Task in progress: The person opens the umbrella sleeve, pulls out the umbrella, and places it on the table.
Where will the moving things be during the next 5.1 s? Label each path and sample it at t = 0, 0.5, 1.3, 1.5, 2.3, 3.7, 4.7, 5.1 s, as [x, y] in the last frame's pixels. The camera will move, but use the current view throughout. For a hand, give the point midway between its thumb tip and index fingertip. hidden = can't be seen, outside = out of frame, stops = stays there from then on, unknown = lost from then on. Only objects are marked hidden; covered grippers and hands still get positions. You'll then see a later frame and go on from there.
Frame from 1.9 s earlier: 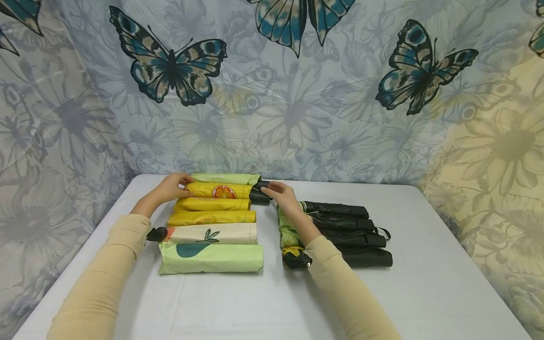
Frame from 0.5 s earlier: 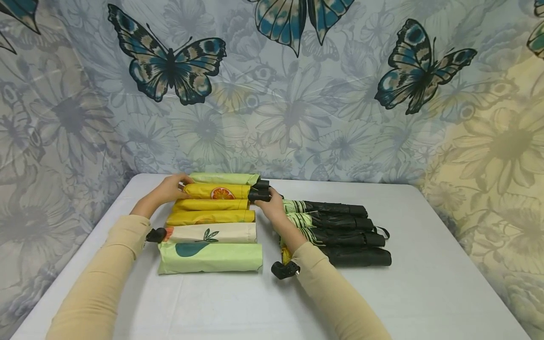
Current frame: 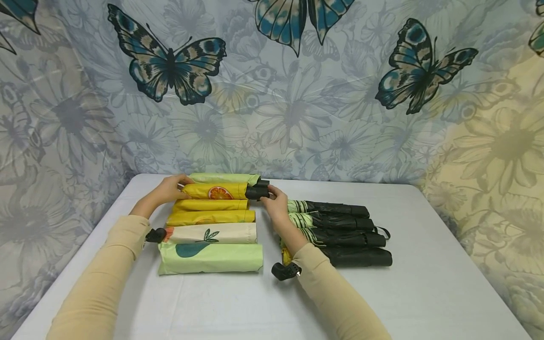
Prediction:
black folded umbrella with yellow tip: [256, 192] [254, 192] [257, 189] [259, 190] [267, 189] [288, 190] [316, 189] [318, 192]
right hand: [271, 191] [268, 190] [276, 186] [282, 184] [301, 180] [334, 178] [366, 180] [367, 184]

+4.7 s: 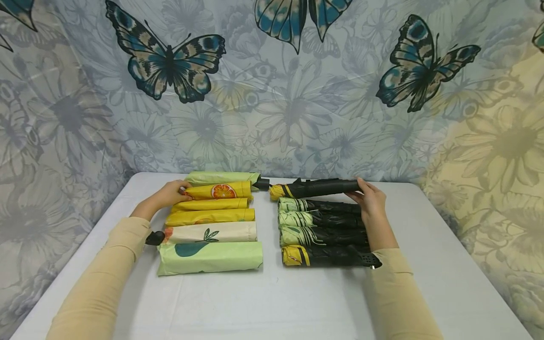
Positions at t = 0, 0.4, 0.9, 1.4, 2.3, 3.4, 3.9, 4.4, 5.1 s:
black folded umbrella with yellow tip: [316, 188] [318, 191] [322, 191] [323, 195] stops
left hand: [199, 196] [199, 196] [199, 196] [199, 196] [199, 196] [195, 170] [196, 170] [200, 177] [202, 178]
right hand: [366, 179] [368, 183] [371, 183] [367, 192] [366, 193] [344, 172] [319, 173] [305, 172] [274, 178]

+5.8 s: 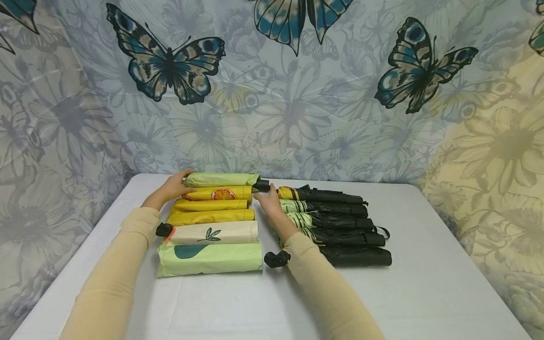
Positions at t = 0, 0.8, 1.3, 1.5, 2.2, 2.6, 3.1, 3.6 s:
black folded umbrella with yellow tip: [262, 185] [259, 182] [254, 182] [256, 178] [267, 177] [274, 176] [284, 176] [300, 178]
right hand: [270, 188] [271, 185] [266, 181] [269, 178] [294, 171] [310, 168] [330, 167] [351, 170]

